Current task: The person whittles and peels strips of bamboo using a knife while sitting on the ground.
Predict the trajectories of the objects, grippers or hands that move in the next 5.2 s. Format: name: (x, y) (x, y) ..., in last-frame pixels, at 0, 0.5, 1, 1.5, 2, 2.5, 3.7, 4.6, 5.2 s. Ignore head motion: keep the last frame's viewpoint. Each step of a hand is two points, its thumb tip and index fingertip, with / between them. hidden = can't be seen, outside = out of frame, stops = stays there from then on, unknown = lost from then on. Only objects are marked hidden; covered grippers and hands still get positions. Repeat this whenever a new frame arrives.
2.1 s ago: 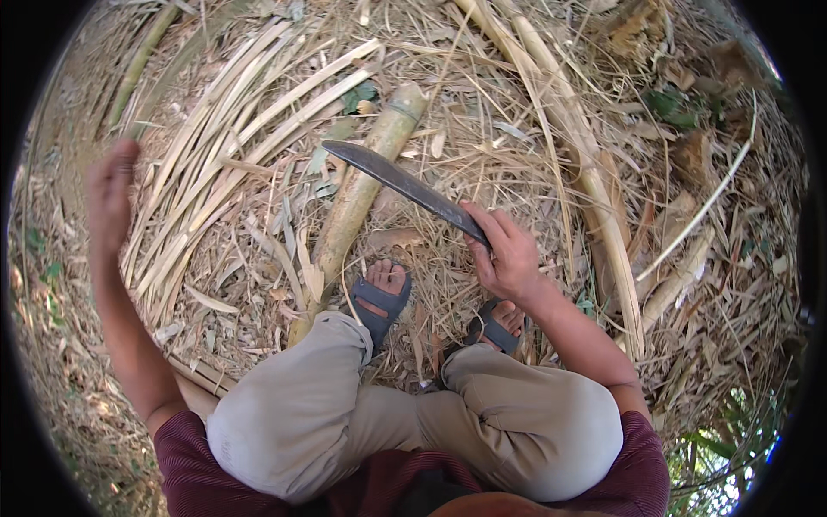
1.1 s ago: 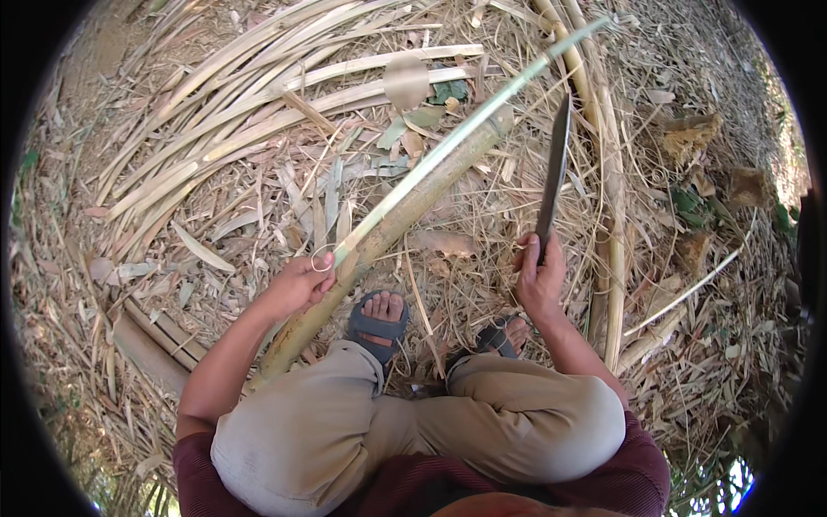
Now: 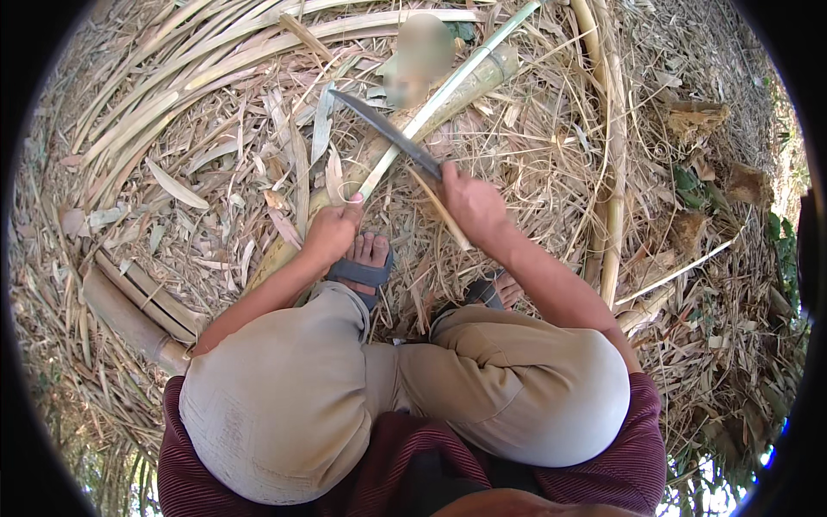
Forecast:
machete knife: (401, 141) (426, 129) (436, 130) (393, 166) (461, 111) (449, 126) (398, 172) (412, 153) (436, 126)
long thin bamboo strip: (437, 102) (436, 103) (427, 104) (424, 109) (432, 114) (429, 117) (418, 108) stops
left hand: (359, 199)/(351, 237) (354, 198)/(347, 234) (348, 209)/(337, 243) (352, 219)/(341, 244) (353, 221)/(342, 243) (346, 230)/(338, 247) (337, 225)/(328, 240) (339, 228)/(332, 243) (322, 243)/(316, 256)
right hand: (445, 191)/(451, 182) (472, 179)/(475, 165) (480, 162)/(484, 154) (453, 187)/(459, 178) (486, 165)/(491, 155) (493, 164)/(496, 156) (461, 192)/(465, 183) (477, 176)/(485, 170) (490, 156)/(501, 154)

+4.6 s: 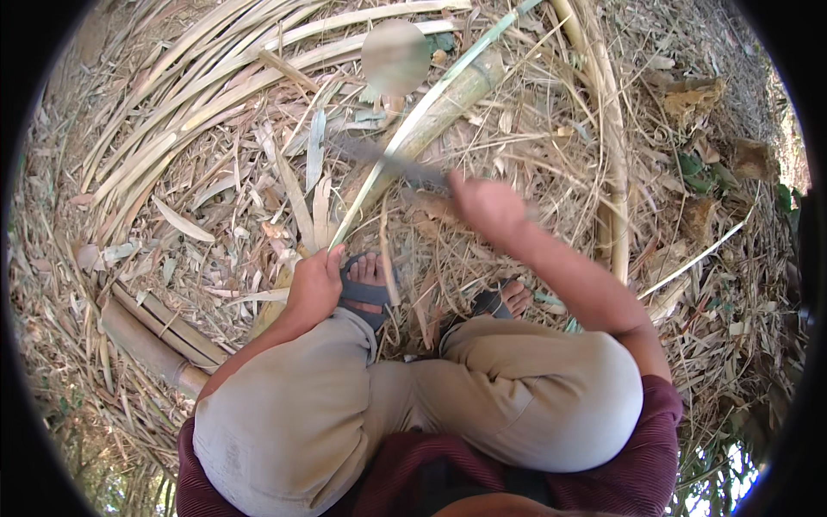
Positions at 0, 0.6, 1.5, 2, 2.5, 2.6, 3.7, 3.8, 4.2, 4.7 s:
machete knife: (407, 168) (428, 138) (448, 135) (434, 148) (431, 139) (435, 135) (427, 149) (431, 147) (394, 166) (368, 189)
long thin bamboo strip: (413, 119) (411, 119) (389, 133) (397, 121) (407, 123) (408, 125) (393, 138) (391, 140) (391, 138) (402, 149)
left hand: (339, 249)/(336, 264) (325, 264)/(321, 278) (286, 300)/(279, 323) (357, 176)/(337, 171) (369, 187)/(350, 178) (368, 185)/(350, 176) (342, 176)/(334, 201) (321, 193)/(310, 212) (317, 213)/(323, 233) (332, 215)/(340, 247)
right hand: (474, 184)/(482, 177) (485, 162)/(497, 159) (479, 179)/(488, 179) (472, 193)/(483, 188) (468, 198)/(473, 191) (469, 196)/(473, 191) (462, 199)/(471, 197) (464, 198)/(474, 197) (444, 219)/(452, 203) (450, 204)/(450, 192)

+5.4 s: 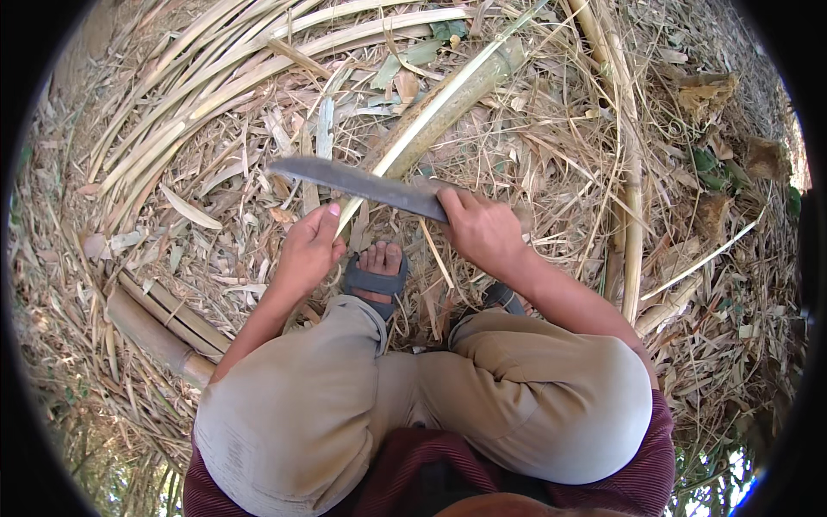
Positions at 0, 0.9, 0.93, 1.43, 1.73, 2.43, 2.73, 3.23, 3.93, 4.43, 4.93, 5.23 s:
machete knife: (375, 189) (426, 132) (430, 142) (436, 125) (387, 178) (413, 142) (450, 93) (490, 108) (405, 156) (525, 65) (491, 124) (525, 56)
long thin bamboo strip: (420, 121) (420, 117) (424, 120) (405, 101) (408, 102) (422, 93) (423, 98) (425, 93) (424, 90) (453, 102) (465, 103) (431, 84)
left hand: (338, 208)/(342, 231) (312, 246)/(318, 272) (310, 247)/(316, 273) (307, 246)/(315, 271) (315, 237)/(328, 270) (329, 256)/(328, 289) (335, 261)/(331, 294) (327, 255)/(328, 291) (318, 254)/(317, 286) (322, 266)/(317, 298) stops
right hand: (448, 209)/(455, 198) (506, 140)/(514, 141) (511, 138)/(518, 138) (484, 168)/(496, 163) (452, 218)/(461, 198) (491, 144)/(498, 139) (504, 114)/(514, 114) (507, 127)/(515, 137) (484, 158)/(487, 149) (544, 111)/(553, 115) (556, 113)/(565, 113) (558, 117)/(569, 120)

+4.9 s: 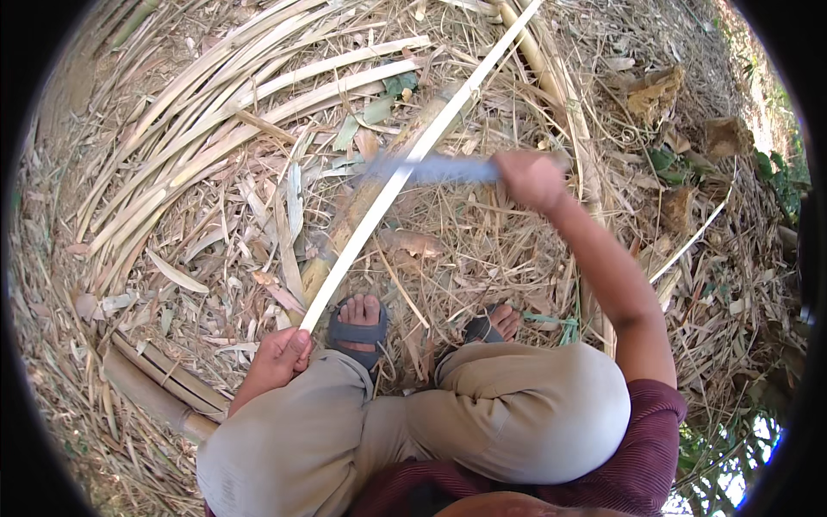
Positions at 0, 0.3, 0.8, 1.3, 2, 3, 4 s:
machete knife: (446, 169) (468, 98) (460, 120) (483, 106) (414, 184) (411, 168) (374, 199)
long thin bamboo strip: (416, 156) (382, 143) (400, 150) (405, 158) (402, 156) (366, 170) (370, 171)
left hand: (304, 332)/(300, 360) (304, 327)/(304, 356) (304, 324)/(301, 353) (304, 333)/(301, 360) (298, 328)/(297, 354) (289, 311)/(281, 317) (314, 263)/(321, 289)
right hand: (506, 147)/(515, 146) (507, 152)/(518, 153) (489, 160)/(499, 163) (518, 144)/(525, 145) (484, 182)/(492, 178) (452, 211)/(461, 213) (438, 228)/(444, 216)

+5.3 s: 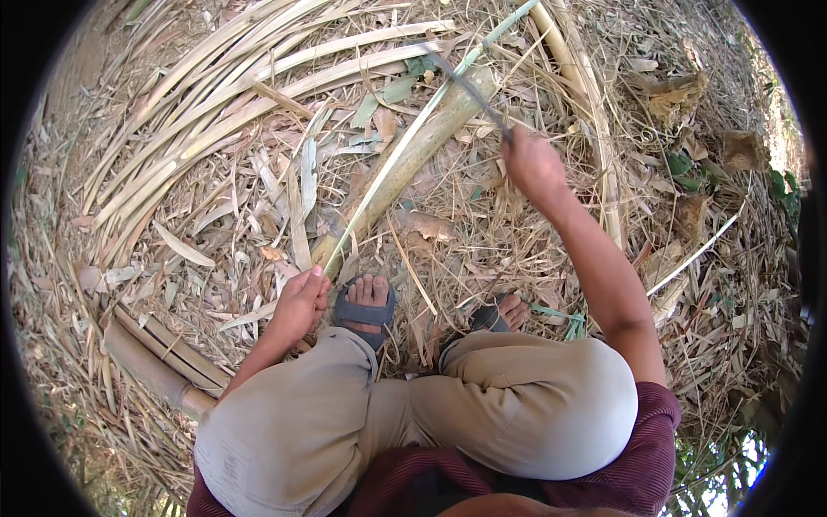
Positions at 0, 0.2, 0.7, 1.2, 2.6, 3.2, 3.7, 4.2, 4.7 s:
machete knife: (477, 98) (468, 122) (546, 94) (440, 153) (413, 168) (399, 190) (478, 110) (479, 102) (397, 194)
long thin bamboo strip: (407, 137) (407, 137) (411, 133) (407, 129) (416, 124) (434, 129) (405, 128) (414, 122) (417, 123)
left hand: (317, 266)/(324, 294) (318, 268)/(325, 296) (313, 274)/(321, 298) (321, 278)/(317, 300) (325, 279)/(319, 296) (328, 280)/(321, 298) (314, 275)/(308, 289) (314, 275)/(304, 287) (319, 280)/(311, 295)
right hand: (501, 146)/(513, 152) (519, 134)/(526, 138) (541, 119)/(549, 126) (485, 167)/(495, 171) (489, 154)/(499, 156) (473, 182)/(482, 182) (508, 143)/(517, 145) (502, 146)/(508, 151) (480, 170)/(486, 168)

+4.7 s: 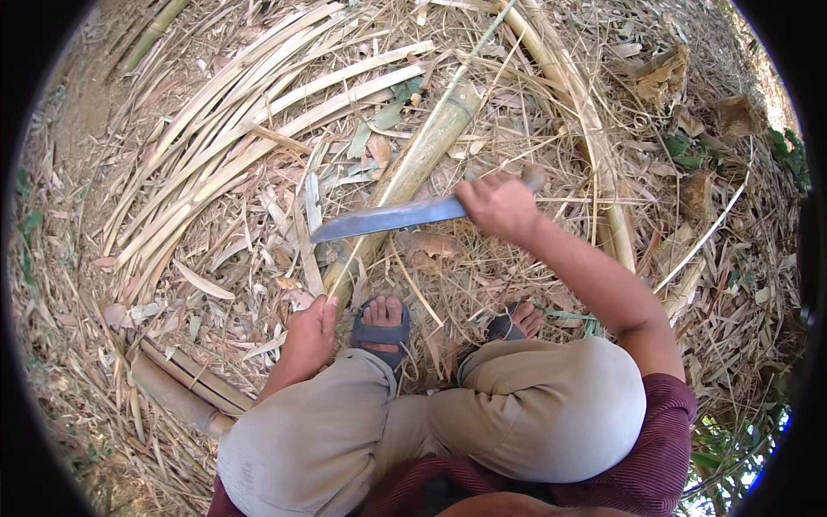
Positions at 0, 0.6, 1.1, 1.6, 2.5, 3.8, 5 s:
machete knife: (403, 216) (453, 148) (500, 142) (474, 106) (501, 67) (491, 88) (442, 101)
long thin bamboo strip: (413, 146) (404, 150) (394, 144) (425, 146) (417, 134) (423, 136) (380, 144)
left hand: (335, 302)/(328, 317) (331, 306)/(326, 318) (326, 298)/(320, 309) (325, 298)/(317, 309) (327, 302)/(322, 319) (320, 299)/(313, 311) (259, 370)/(258, 382)
right hand: (480, 183)/(486, 181) (513, 159)/(521, 162) (512, 184)/(520, 203) (507, 144)/(514, 148) (521, 115)/(524, 121) (518, 127)/(523, 133) (515, 88)/(522, 87)

